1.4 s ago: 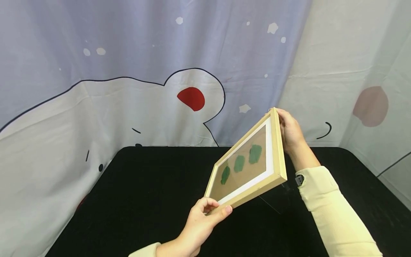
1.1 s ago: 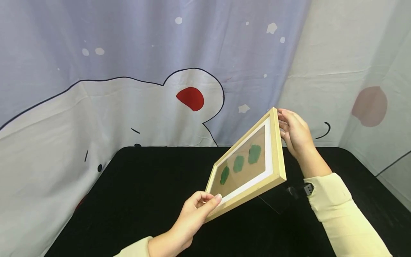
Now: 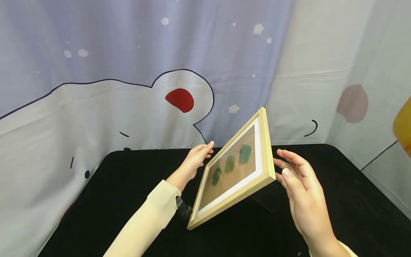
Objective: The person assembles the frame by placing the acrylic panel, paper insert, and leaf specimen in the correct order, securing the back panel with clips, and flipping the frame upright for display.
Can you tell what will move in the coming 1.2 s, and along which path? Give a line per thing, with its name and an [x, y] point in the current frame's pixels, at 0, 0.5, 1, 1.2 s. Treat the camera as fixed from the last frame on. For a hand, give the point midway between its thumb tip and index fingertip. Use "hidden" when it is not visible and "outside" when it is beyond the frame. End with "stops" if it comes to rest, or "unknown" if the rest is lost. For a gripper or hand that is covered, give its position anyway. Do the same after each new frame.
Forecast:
left hand: [211, 145] [217, 145] [221, 148] [222, 149]
right hand: [279, 159] [268, 169] [264, 170] [262, 170]

